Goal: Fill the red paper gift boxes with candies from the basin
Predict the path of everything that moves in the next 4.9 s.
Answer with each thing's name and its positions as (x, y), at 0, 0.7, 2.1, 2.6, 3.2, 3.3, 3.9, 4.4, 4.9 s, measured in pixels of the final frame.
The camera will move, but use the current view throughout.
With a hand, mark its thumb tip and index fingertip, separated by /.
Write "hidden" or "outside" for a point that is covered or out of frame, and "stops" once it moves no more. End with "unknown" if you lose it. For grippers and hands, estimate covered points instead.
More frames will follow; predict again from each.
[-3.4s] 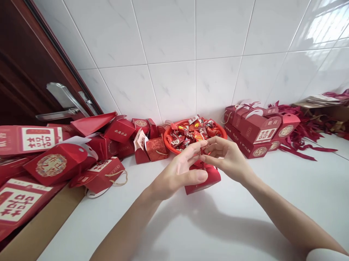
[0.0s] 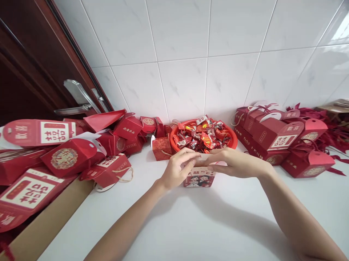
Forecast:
gift box with cartoon wedding couple: (198, 173) (208, 183) (213, 189) stops
left hand: (195, 159)/(202, 156) (198, 185)/(209, 164) (201, 147)/(207, 150) (207, 155)/(209, 144) (208, 156)/(209, 150) (208, 155)/(208, 150) (207, 153)/(208, 153) (203, 145)/(201, 143) (201, 123)/(198, 123)
right hand: (207, 168)/(201, 170) (226, 186)/(230, 193) (213, 128)/(212, 127) (207, 139)/(203, 127) (212, 133)/(207, 127) (212, 132)/(208, 128) (213, 131)/(210, 129) (211, 129)/(210, 128) (210, 128)/(206, 126)

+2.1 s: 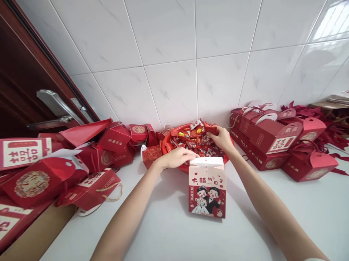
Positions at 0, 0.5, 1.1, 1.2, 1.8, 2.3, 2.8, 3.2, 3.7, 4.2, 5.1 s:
left hand: (195, 156)/(202, 159) (203, 164)/(204, 150) (204, 164)/(205, 156) (204, 163)/(204, 157) (203, 161)/(204, 161) (198, 152)/(196, 151) (194, 129)/(191, 129) (194, 131)/(193, 133) (189, 131)/(193, 131) (203, 140)/(202, 135) (198, 137)/(195, 124)
right hand: (208, 133)/(206, 132) (202, 145)/(198, 132) (207, 138)/(201, 132) (207, 137)/(202, 133) (208, 136)/(204, 134) (206, 134)/(204, 133) (203, 134)/(200, 132) (201, 143)/(202, 140) (204, 136)/(206, 132) (204, 134)/(205, 126) (204, 133)/(203, 130)

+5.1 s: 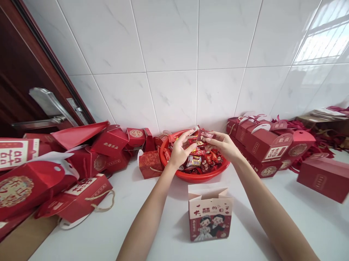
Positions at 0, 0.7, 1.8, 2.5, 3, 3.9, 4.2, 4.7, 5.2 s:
gift box with cartoon wedding couple: (210, 215) (211, 213) (209, 200) (201, 192) (197, 198) (197, 196) (196, 194) (287, 186) (294, 184)
handful of wrapped candies: (206, 136) (222, 138) (232, 188) (203, 196) hidden hidden hidden hidden hidden
left hand: (198, 144)/(195, 131) (204, 190)/(208, 197) (210, 217)/(214, 186) (202, 205)/(201, 178) (194, 191)/(194, 174) (188, 180)/(191, 180) (188, 177)/(190, 170) (190, 178)/(190, 175) (189, 179)/(191, 176)
right hand: (205, 140)/(203, 137) (225, 143)/(219, 136) (236, 199)/(224, 191) (212, 186)/(209, 187) (212, 182)/(207, 166) (208, 176)/(213, 177) (205, 175)/(210, 180) (306, 172)/(310, 176) (310, 177)/(309, 177)

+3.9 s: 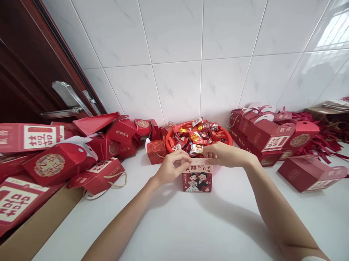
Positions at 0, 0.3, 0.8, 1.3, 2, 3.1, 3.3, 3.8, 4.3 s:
gift box with cartoon wedding couple: (197, 177) (196, 176) (281, 170) (289, 170) stops
red gift box with rounded flaps: (121, 130) (121, 130) (121, 130) (121, 130) (121, 130) (168, 175) (182, 189) (187, 194) (194, 185)
left hand: (190, 163)/(192, 164) (189, 161)/(191, 155) (191, 162)/(192, 159) stops
right hand: (207, 160)/(212, 161) (205, 160)/(209, 163) (299, 157)/(304, 162) (304, 163)/(304, 164) (282, 157)/(282, 159) (236, 176)/(233, 179) (228, 182)/(223, 179) (196, 191)/(196, 193) (204, 194)/(208, 182)

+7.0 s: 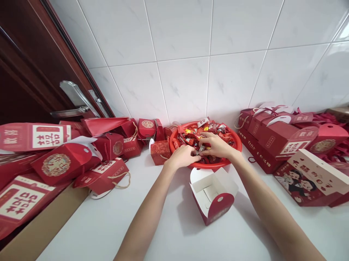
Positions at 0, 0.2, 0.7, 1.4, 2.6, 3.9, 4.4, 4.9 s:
handful of wrapped candies: hidden (210, 138) (207, 142) (234, 120) (215, 134) (213, 132) (215, 130) (223, 127)
left hand: (200, 159)/(196, 162) (204, 159)/(200, 160) (205, 143)/(206, 148) (209, 164)/(211, 158) (202, 138)/(201, 133) (205, 139)/(204, 130) (204, 140)/(203, 133) (206, 145)/(206, 147)
right hand: (200, 154)/(199, 148) (207, 138)/(210, 138) (203, 141)/(206, 141) (228, 117)/(232, 120) (207, 135)/(209, 136) (209, 132)/(213, 132) (211, 129)/(212, 129) (223, 121)/(222, 121)

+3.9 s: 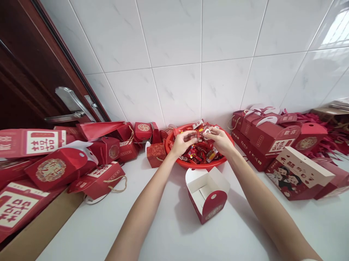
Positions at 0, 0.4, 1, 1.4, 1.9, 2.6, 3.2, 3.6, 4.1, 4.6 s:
handful of wrapped candies: (206, 133) (207, 132) (215, 128) (213, 129) (214, 129) (220, 129) (222, 129) (222, 128) (225, 127) (227, 125)
left hand: (199, 140)/(198, 132) (198, 142)/(197, 135) (200, 146)/(200, 148) (195, 141)/(195, 141) (192, 148)/(200, 149) (196, 160)/(201, 150) (190, 146)/(197, 144) (201, 156)/(206, 152) (207, 150)/(205, 150) (199, 144)/(205, 144)
right hand: (202, 133)/(206, 134) (204, 130)/(206, 130) (214, 123)/(214, 122) (211, 126)/(211, 125) (213, 125)/(213, 124) (215, 126)/(214, 124) (219, 125)/(216, 124) (220, 126)/(220, 129) (223, 124)/(222, 126) (224, 124)/(223, 125)

